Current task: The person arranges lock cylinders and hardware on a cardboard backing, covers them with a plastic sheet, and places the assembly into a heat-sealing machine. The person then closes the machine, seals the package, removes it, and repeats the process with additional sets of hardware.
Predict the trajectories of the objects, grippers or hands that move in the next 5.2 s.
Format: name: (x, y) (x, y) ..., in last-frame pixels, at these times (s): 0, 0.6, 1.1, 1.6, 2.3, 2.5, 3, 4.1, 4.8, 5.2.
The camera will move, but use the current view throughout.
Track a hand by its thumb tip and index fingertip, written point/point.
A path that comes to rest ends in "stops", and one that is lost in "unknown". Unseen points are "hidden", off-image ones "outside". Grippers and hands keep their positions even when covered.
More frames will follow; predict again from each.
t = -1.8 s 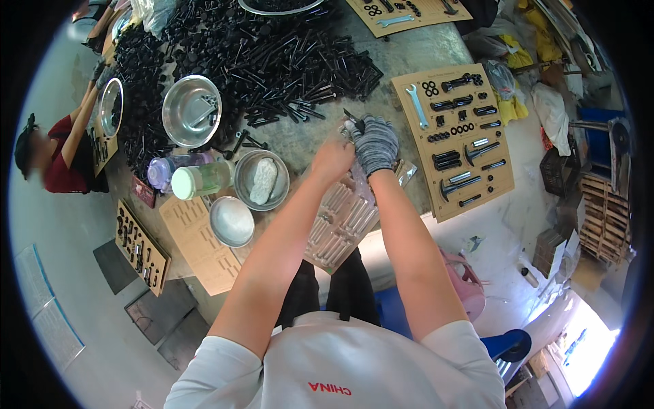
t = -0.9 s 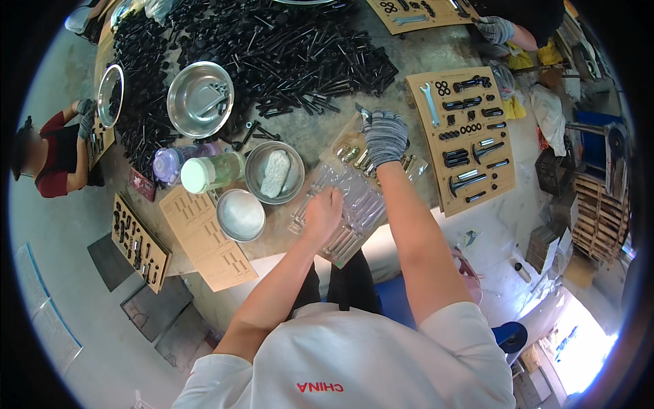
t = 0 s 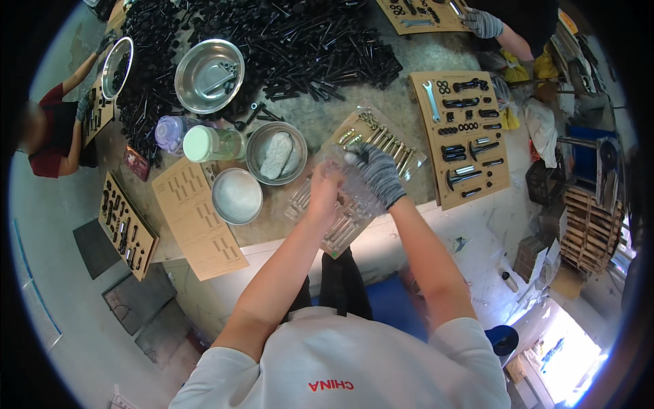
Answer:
clear molded plastic film: (342, 189) (347, 190) (349, 189) (351, 185) (343, 187) (345, 186) (342, 188) (336, 184) (352, 164) (341, 185)
red and black utility knife: (355, 150) (348, 154) (373, 136) (384, 134) (376, 133) (376, 131) hidden (376, 194) (388, 190) (375, 203)
left hand: (342, 177)/(338, 165) (339, 181)/(330, 157) (337, 183)/(333, 163) (349, 189)/(349, 193) (359, 198)/(361, 207) (356, 201)/(359, 208) (351, 204)/(353, 214) (358, 209)/(358, 199) (345, 175)/(353, 184) (341, 175)/(344, 180)
right hand: (348, 154)/(357, 150) (342, 161)/(352, 156) (357, 139)/(364, 142) (366, 140)/(366, 144) (363, 148)/(368, 132) (362, 145)/(369, 132) (361, 144)/(370, 132) (372, 200)/(376, 194) (371, 187)/(380, 179) (362, 205)/(361, 195)

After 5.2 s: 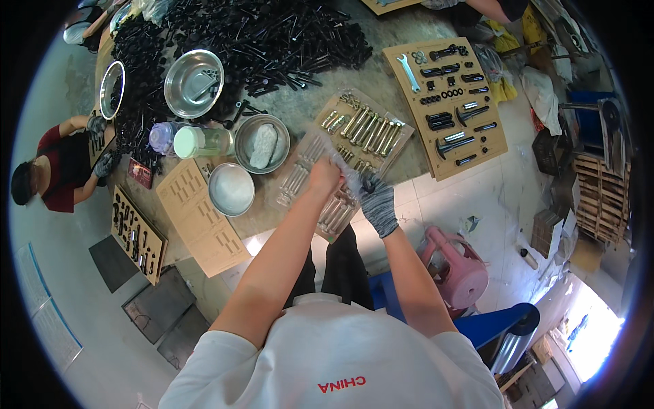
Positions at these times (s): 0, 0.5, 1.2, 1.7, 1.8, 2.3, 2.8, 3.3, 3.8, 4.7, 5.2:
clear molded plastic film: (332, 169) (334, 174) (338, 179) (330, 189) (329, 191) (326, 215) (325, 211) (336, 212) (334, 219) (342, 211) (349, 204)
cardboard backing with gold bolts: (345, 162) (345, 162) (341, 166) (336, 168) (336, 170) (336, 166) (334, 164) (338, 167) (337, 168) (334, 170) (338, 167)
red and black utility knife: (367, 182) (364, 183) (379, 160) (325, 125) (324, 125) (325, 126) (315, 143) (319, 142) (321, 139) (304, 140) (332, 106)
steel bowl with white cloth: (262, 143) (262, 143) (262, 143) (262, 143) (262, 143) (262, 143) (262, 143) (262, 143) (262, 143) (264, 143) (289, 107)
left hand: (332, 160)/(336, 165) (318, 149)/(317, 151) (325, 140)/(327, 149) (314, 158)/(321, 156) (311, 171)/(317, 166) (302, 215)/(304, 202) (305, 165)/(312, 169) (309, 176)/(313, 179) (308, 202)/(303, 189) (302, 178)/(307, 180) (305, 162)/(304, 161)
right hand: (353, 185)/(351, 175) (359, 187)/(350, 176) (367, 168)/(364, 163) (328, 127)/(332, 121) (327, 127)/(333, 121) (328, 128)/(335, 121) (317, 147)/(320, 135) (322, 142)/(329, 136) (322, 140)/(329, 137) (289, 143)/(305, 143) (317, 109)/(329, 111)

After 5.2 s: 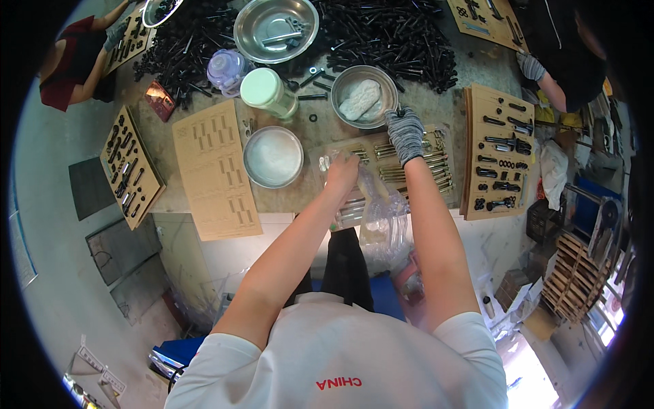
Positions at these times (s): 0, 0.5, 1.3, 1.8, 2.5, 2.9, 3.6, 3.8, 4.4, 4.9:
clear molded plastic film: (383, 213) (390, 196) (376, 205) (366, 210) (363, 218) (361, 223) (355, 239) (355, 238) (362, 243) (366, 245)
red and black utility knife: (400, 113) (406, 127) (373, 138) (369, 137) (370, 154) (373, 152) (357, 170) (362, 185) (357, 200) (361, 204)
left hand: (356, 157)/(351, 154) (369, 136)/(355, 139) (349, 161)/(352, 154) (334, 185)/(339, 179) (335, 205)/(344, 197) (342, 238)/(349, 230) (351, 266)/(356, 259) (354, 265)/(360, 256) (338, 214)/(346, 216) (338, 230)/(342, 220)
right hand: (386, 111)/(392, 116) (391, 118)/(398, 126) (370, 141)/(375, 132) (369, 140)/(375, 136) (363, 164)/(374, 151) (364, 163)/(375, 152) (360, 179)/(367, 170) (362, 197)/(369, 187) (362, 209)/(362, 193) (360, 210)/(362, 199)

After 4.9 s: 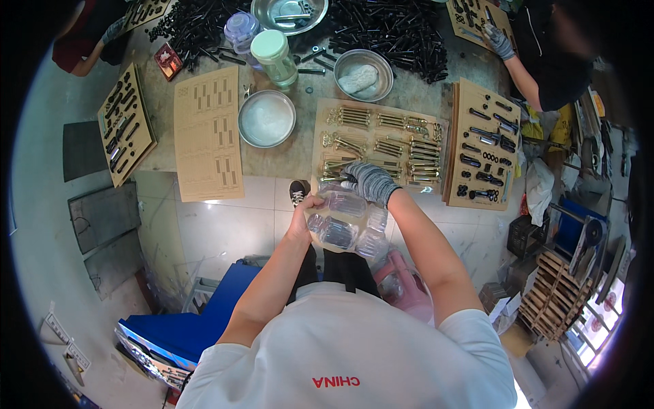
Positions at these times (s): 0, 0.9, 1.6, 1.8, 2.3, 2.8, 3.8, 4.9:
red and black utility knife: (345, 178) (345, 173) (344, 176) (342, 177) (352, 171) (342, 165) (392, 208) (383, 195)
left hand: (320, 201)/(325, 192) (319, 181)/(325, 182) (322, 185)/(327, 184) (320, 182)/(327, 183) (320, 178)/(333, 176) (318, 183)/(327, 187) (361, 189)/(360, 177) (371, 155)/(364, 156)
right hand: (343, 183)/(347, 174) (341, 178)/(348, 174) (345, 177)/(348, 173) (342, 178)/(349, 176) (345, 172)/(351, 170) (339, 168)/(348, 158) (377, 200)/(381, 200) (369, 190)/(372, 188)

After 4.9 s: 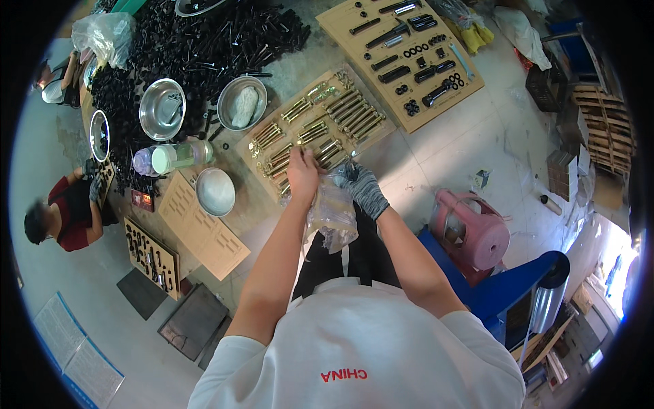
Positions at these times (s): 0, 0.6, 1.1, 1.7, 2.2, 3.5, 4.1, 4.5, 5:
clear molded plastic film: (333, 210) (333, 211) (356, 195) (358, 198) (357, 200) (355, 194) (347, 198) (344, 202) (343, 193)
red and black utility knife: (352, 171) (381, 181) (351, 223) (364, 226) (372, 225) (371, 223) (322, 178) (319, 174) (343, 188)
left hand: (307, 150)/(305, 156) (314, 157)/(309, 162) (312, 148)/(313, 150) (308, 181)/(302, 177) (296, 189)/(293, 187) (293, 176)/(289, 174) (304, 181)/(296, 181) (314, 194)/(307, 183) (324, 184)/(321, 184)
right hand: (334, 177)/(337, 173) (362, 186)/(370, 183) (330, 215)/(339, 206) (342, 224)/(349, 215) (352, 225)/(359, 210) (353, 222)/(359, 210) (315, 186)/(321, 178) (307, 173)/(317, 171) (326, 149)/(327, 166)

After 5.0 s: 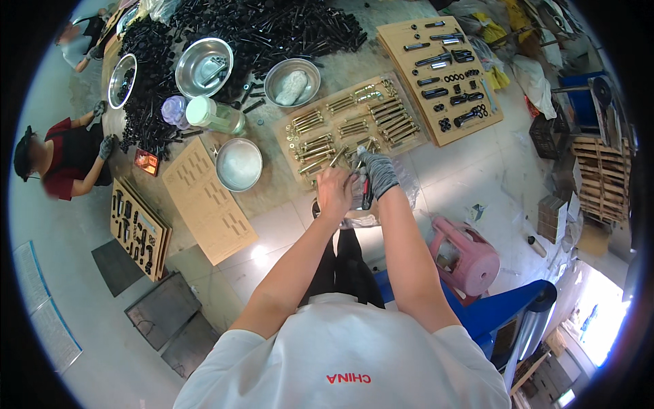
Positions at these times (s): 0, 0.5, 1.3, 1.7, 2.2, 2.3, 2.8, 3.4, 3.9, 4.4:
clear molded plastic film: (368, 192) (362, 202) (362, 206) (362, 208) (369, 201) (372, 189) (363, 204) (347, 225) (404, 258) (405, 323)
red and black utility knife: (366, 188) (377, 177) (390, 201) (388, 201) (388, 164) (388, 176) (391, 200) (379, 193) (445, 260) (409, 363)
left hand: (353, 178)/(350, 178) (353, 184)/(350, 184) (365, 179)/(353, 173) (370, 182)/(367, 175) (364, 180)/(366, 170) (366, 182)/(366, 173) (375, 161)/(376, 151) (378, 147)/(389, 133) (375, 142)/(385, 128) (368, 128)/(378, 113)
right hand: (357, 148)/(354, 165) (361, 132)/(357, 147) (380, 164)/(385, 166) (383, 163)/(387, 160) (383, 145)/(383, 139) (383, 137)/(385, 133) (384, 158)/(390, 161) (376, 190)/(376, 193) (450, 258)/(450, 259) (425, 358)/(429, 357)

